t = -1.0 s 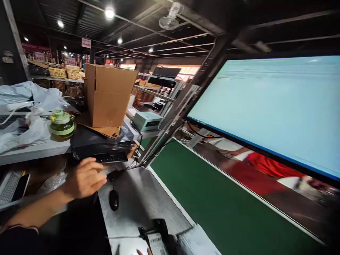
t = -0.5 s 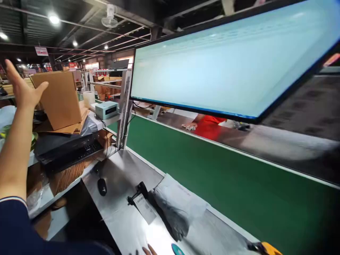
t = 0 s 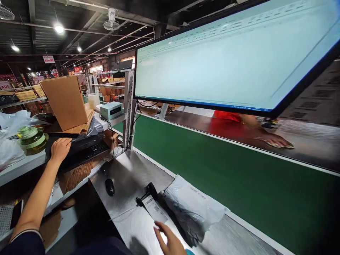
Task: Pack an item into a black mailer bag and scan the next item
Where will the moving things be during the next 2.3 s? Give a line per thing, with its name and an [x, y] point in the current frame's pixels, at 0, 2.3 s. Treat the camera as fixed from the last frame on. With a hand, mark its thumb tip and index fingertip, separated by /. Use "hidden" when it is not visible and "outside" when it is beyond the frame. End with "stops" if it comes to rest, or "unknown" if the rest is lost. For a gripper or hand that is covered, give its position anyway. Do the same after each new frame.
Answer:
black mailer bag: [72, 143] [131, 180]
barcode label slip: [155, 209] [150, 200]
left hand: [69, 142]/[71, 139] [126, 198]/[130, 197]
right hand: [156, 224]/[151, 223] [154, 209]/[156, 200]

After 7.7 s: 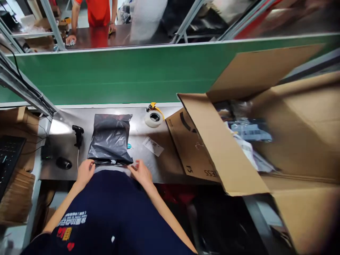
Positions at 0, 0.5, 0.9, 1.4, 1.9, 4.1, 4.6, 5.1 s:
black plastic bin: [223, 223] [223, 223] [223, 223] [223, 223] [223, 223] [223, 223] [217, 241] outside
right hand: [127, 166]/[131, 162] [121, 154]/[121, 152] [130, 162]/[133, 165] [129, 147]/[129, 143] [128, 156]/[130, 154] unknown

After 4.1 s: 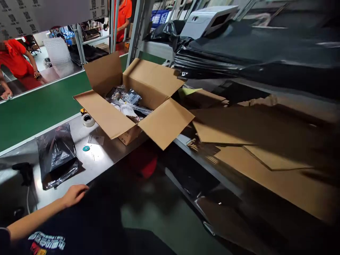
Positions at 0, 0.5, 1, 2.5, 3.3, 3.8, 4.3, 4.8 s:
black mailer bag: [57, 154] [57, 154] [59, 153] [54, 151] [59, 156] [62, 155] [67, 163] [61, 158]
black plastic bin: [183, 181] [180, 193] [176, 209] [176, 209] [176, 209] hidden hidden hidden
left hand: [84, 193]/[90, 192] [86, 197]/[91, 194] [45, 187]/[42, 184] [40, 184]/[39, 184] [26, 193]/[24, 185] [41, 182]/[49, 172] [48, 202]/[59, 188] [45, 184]/[46, 183]

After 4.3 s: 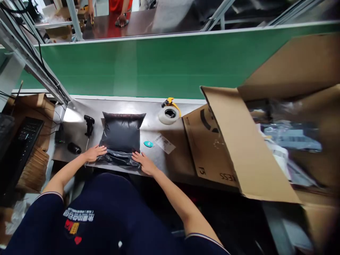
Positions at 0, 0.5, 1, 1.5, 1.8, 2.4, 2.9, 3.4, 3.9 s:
black mailer bag: [122, 139] [122, 133] [121, 137] [123, 132] [123, 132] [122, 129] [125, 126] [120, 128] [110, 130]
barcode label slip: [165, 144] [165, 144] [165, 144] [165, 144] [165, 144] [165, 144] [162, 138] [155, 145] [136, 163]
left hand: [96, 157]/[107, 153] [102, 146]/[102, 144] [101, 162]/[102, 147] [102, 145]/[102, 148] [101, 135]/[102, 140] [116, 137]/[109, 127] [135, 133]/[134, 120] [118, 120]/[117, 116] [124, 152]/[121, 152]
right hand: [139, 164]/[131, 157] [143, 149]/[141, 150] [145, 151]/[141, 150] unknown

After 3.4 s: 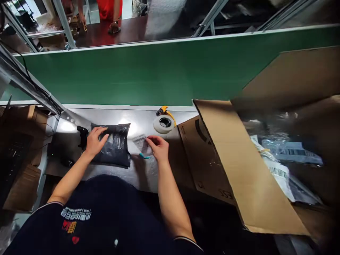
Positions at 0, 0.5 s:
black mailer bag: [110, 145] [94, 155]
barcode label slip: [147, 161] [125, 190]
left hand: [108, 136]/[108, 130] [108, 183]/[106, 178]

